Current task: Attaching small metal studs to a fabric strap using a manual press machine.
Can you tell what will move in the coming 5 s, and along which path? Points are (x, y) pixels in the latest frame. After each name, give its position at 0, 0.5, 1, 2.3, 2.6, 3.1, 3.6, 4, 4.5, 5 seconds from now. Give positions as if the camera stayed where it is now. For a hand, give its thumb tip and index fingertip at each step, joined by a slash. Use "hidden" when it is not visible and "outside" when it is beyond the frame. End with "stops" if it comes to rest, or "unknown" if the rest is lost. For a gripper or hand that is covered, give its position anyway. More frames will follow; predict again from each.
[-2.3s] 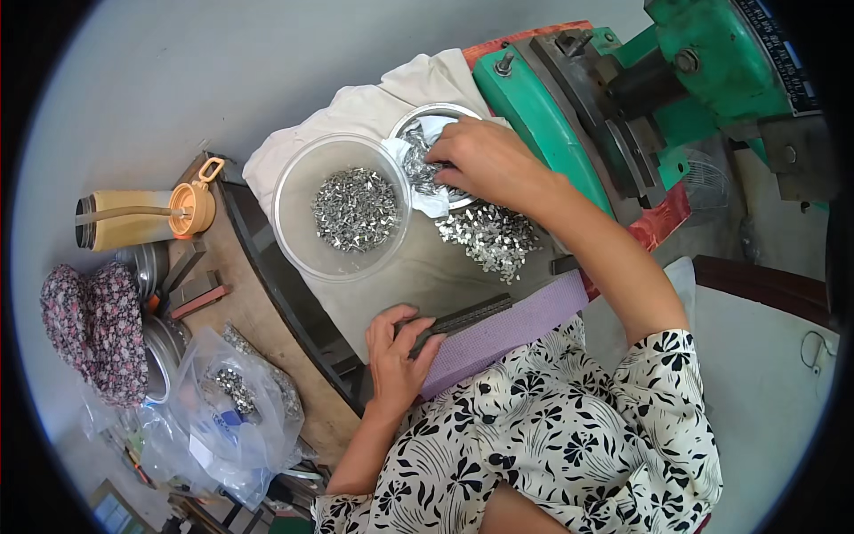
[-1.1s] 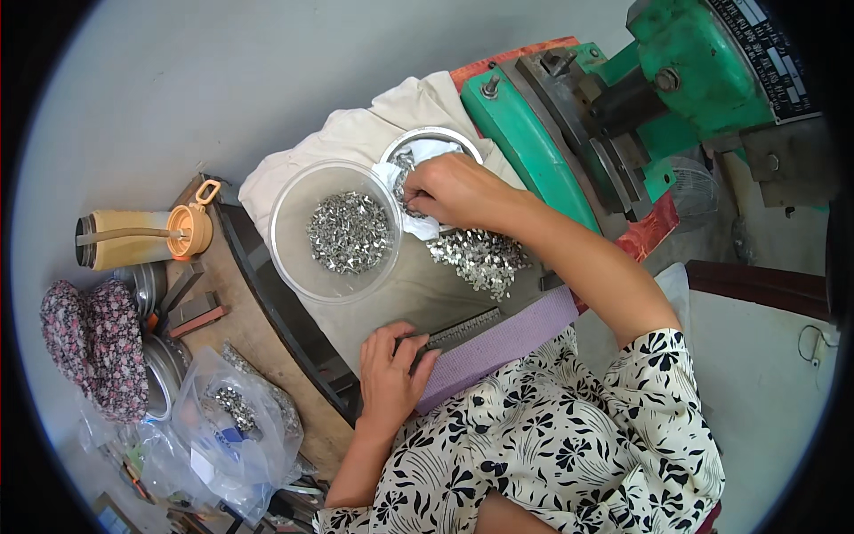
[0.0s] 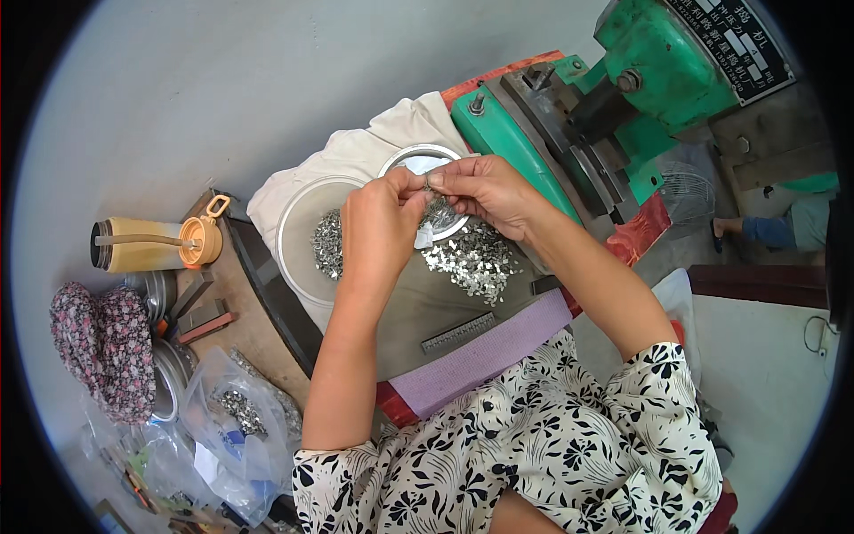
slotted metal jig bar: (458, 332) (458, 332) (458, 332) (454, 339) (447, 346) (436, 351) (426, 355) stops
left hand: (424, 194)/(415, 187) (428, 194)/(417, 197) (423, 194)/(415, 197) (440, 360)/(434, 336) (433, 367)/(425, 346) (428, 366)/(415, 352) stops
right hand: (429, 179)/(421, 184) (437, 183)/(426, 190) (437, 179)/(428, 189) (450, 316)/(447, 309) (451, 323)/(449, 314) (437, 336)/(438, 327) (427, 349)/(429, 340) (429, 353)/(428, 341) (433, 351)/(433, 340) (439, 348)/(441, 337)

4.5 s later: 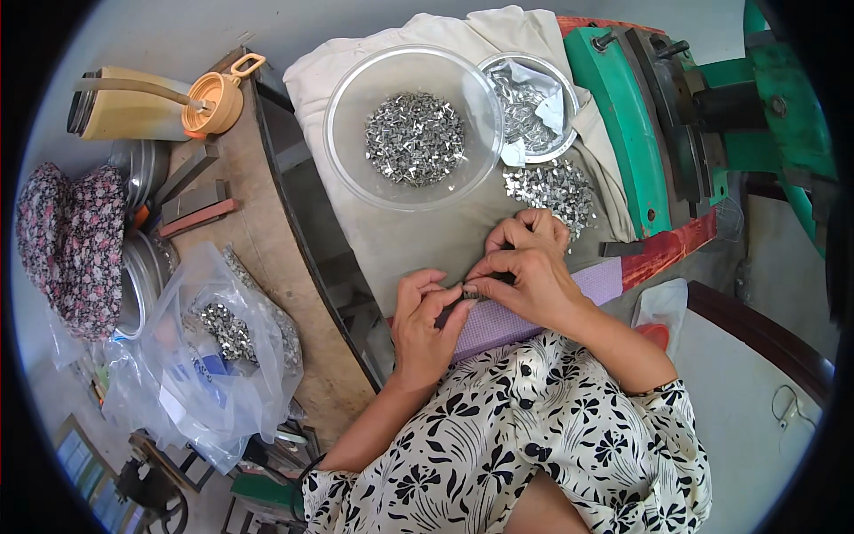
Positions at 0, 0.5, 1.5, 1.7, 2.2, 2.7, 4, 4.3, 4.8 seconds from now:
slotted metal jig bar: (470, 294) (472, 292) (480, 291) (480, 291) (482, 290) hidden (482, 290) stops
right hand: (477, 291)/(479, 278) (485, 289)/(489, 277) (500, 285)/(506, 273) (499, 284)/(504, 272) (510, 280)/(512, 269) (503, 286)/(507, 273) (516, 284)/(520, 271) (521, 283)/(526, 270) (537, 280)/(538, 268)

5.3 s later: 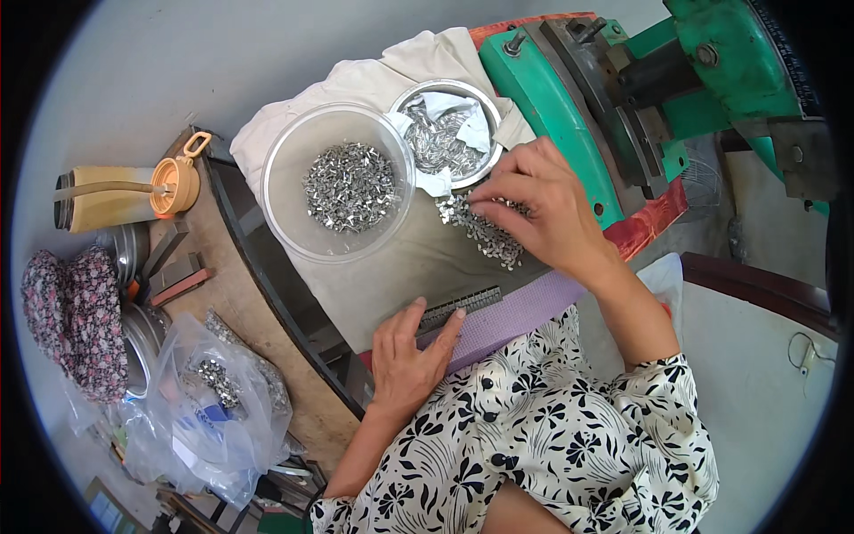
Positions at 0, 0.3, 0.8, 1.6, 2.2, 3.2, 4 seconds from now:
slotted metal jig bar: (451, 308) (453, 310) (454, 320) (458, 324) (459, 321) (473, 314) (466, 312)
flat dark metal bar: (581, 248) (581, 248) (581, 248) (581, 248) (581, 248) (590, 256) (473, 318)
left hand: (446, 339)/(459, 315) (443, 341)/(434, 315) (432, 344)/(415, 329) (437, 347)/(422, 335) (446, 349)/(461, 329) (447, 341)/(434, 323) (444, 332)/(430, 332)
right hand: (485, 215)/(484, 200) (493, 272)/(490, 259) (510, 317)/(504, 297) (498, 289)/(501, 281) (505, 304)/(506, 296) (594, 276)/(600, 253) (503, 321)/(496, 304)

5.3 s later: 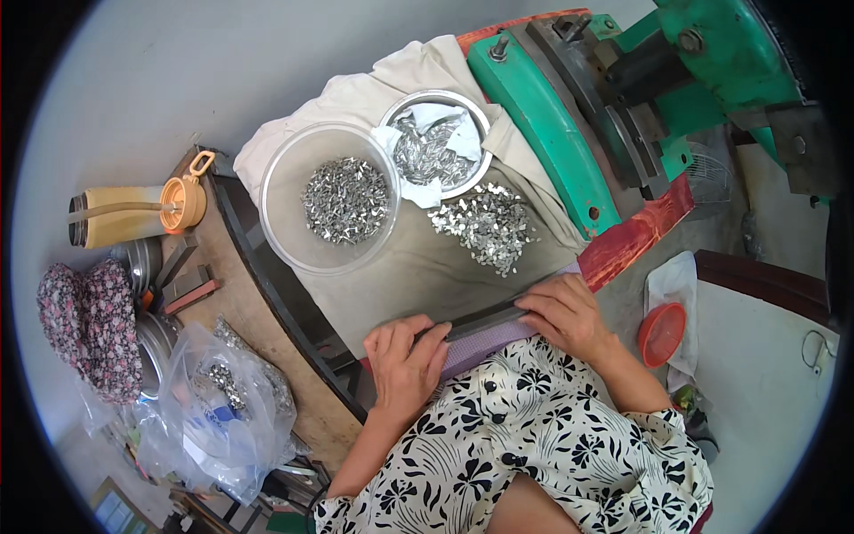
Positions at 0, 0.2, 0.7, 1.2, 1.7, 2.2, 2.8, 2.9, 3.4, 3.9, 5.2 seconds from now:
slotted metal jig bar: (478, 322) (474, 315) (586, 257) (651, 183) (655, 214) (624, 169) (622, 150) (623, 149) (620, 148) (617, 161) (613, 125)
flat dark metal bar: (480, 315) (479, 310) (601, 252) (662, 180) (664, 213) (633, 166) (628, 148) (628, 147) (624, 146) (620, 159) (616, 123)
left hand: (441, 351)/(443, 329) (436, 341)/(439, 320) (540, 264)/(564, 239) (633, 151)/(631, 147) (635, 180)/(633, 179) (608, 195)/(635, 163) (612, 178)/(631, 153) (613, 176)/(631, 152) (615, 176)/(629, 156) (604, 204)/(587, 116) (616, 144)/(586, 66)
right hand: (520, 321)/(521, 304) (514, 313)/(516, 295) (620, 276)/(635, 255) (670, 223)/(681, 206) (668, 253)/(681, 240) (638, 209)/(651, 193) (638, 138)/(630, 128) (639, 137)/(630, 124) (640, 135)/(630, 122) (796, 205)/(802, 192) unknown

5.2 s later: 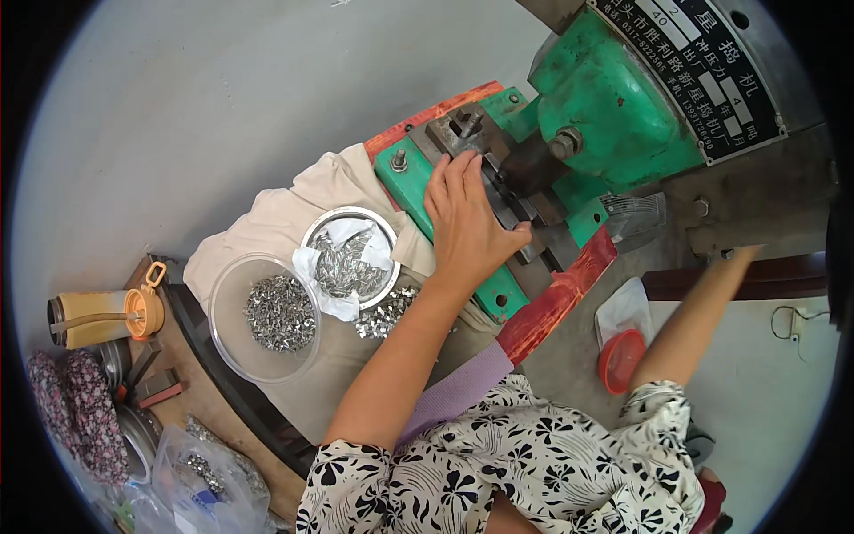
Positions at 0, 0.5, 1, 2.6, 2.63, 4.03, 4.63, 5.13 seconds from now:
slotted metal jig bar: (507, 211) (496, 217) (497, 211) (503, 235) (503, 235) (456, 344) (225, 286) (436, 411)
flat dark metal bar: (510, 208) (498, 214) (500, 208) (506, 232) (506, 232) (447, 352) (336, 333) (503, 324)
left hand: (515, 225)/(475, 158) (502, 231)/(461, 163) (505, 227)/(464, 159) (508, 273)/(469, 195) (510, 268)/(473, 191) (426, 343)/(434, 325) (229, 324)/(228, 298) (433, 410)/(431, 408)
right hand: (761, 188)/(757, 165) (772, 182)/(770, 163) (767, 187)/(766, 172) (598, 198)/(604, 185) (584, 197)/(587, 187) (493, 347)/(493, 323) (361, 334)/(362, 304) (530, 306)/(534, 300)

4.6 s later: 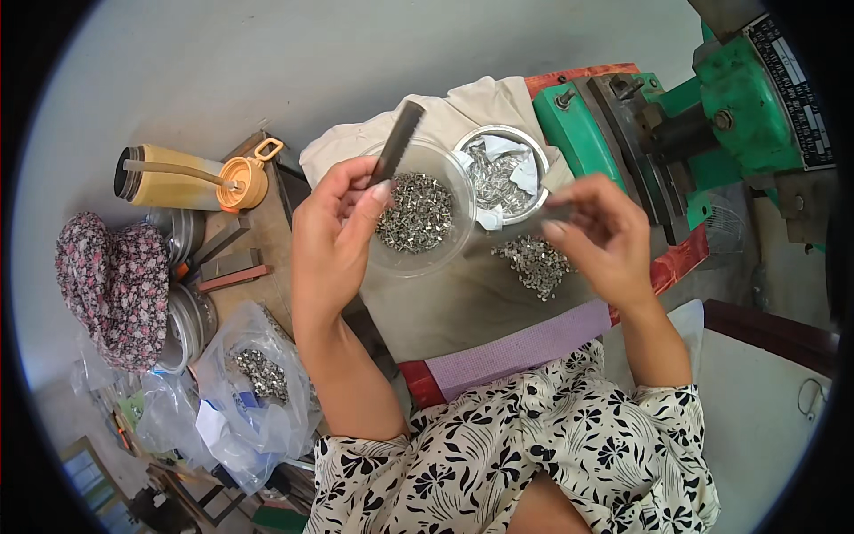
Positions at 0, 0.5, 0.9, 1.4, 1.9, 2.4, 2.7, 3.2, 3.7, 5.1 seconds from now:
slotted metal jig bar: (395, 147) (544, 350) (534, 343) (534, 343) (534, 343) (521, 344) (533, 344) (534, 345) (521, 346) (536, 336)
flat dark metal bar: (544, 216) (615, 283) (609, 286) (609, 286) (609, 286) (609, 286) (609, 286) (609, 286) (609, 286) hidden
left hand: (382, 191)/(384, 165) (540, 349)/(533, 348) (510, 354)/(507, 338) (504, 287)/(507, 279) (486, 303)/(487, 289) (496, 297)/(494, 291) (493, 316)/(491, 310) (495, 355)/(496, 347) (503, 361)/(499, 342) (503, 300)/(500, 295)
right hand: (540, 235)/(549, 206) (635, 277)/(638, 274) (619, 294)/(629, 285) (533, 296)/(531, 285) (521, 295)/(530, 289) (527, 347)/(527, 335) (519, 277)/(521, 266) (515, 275)/(519, 268) (529, 355)/(528, 344) (547, 330)/(550, 321)

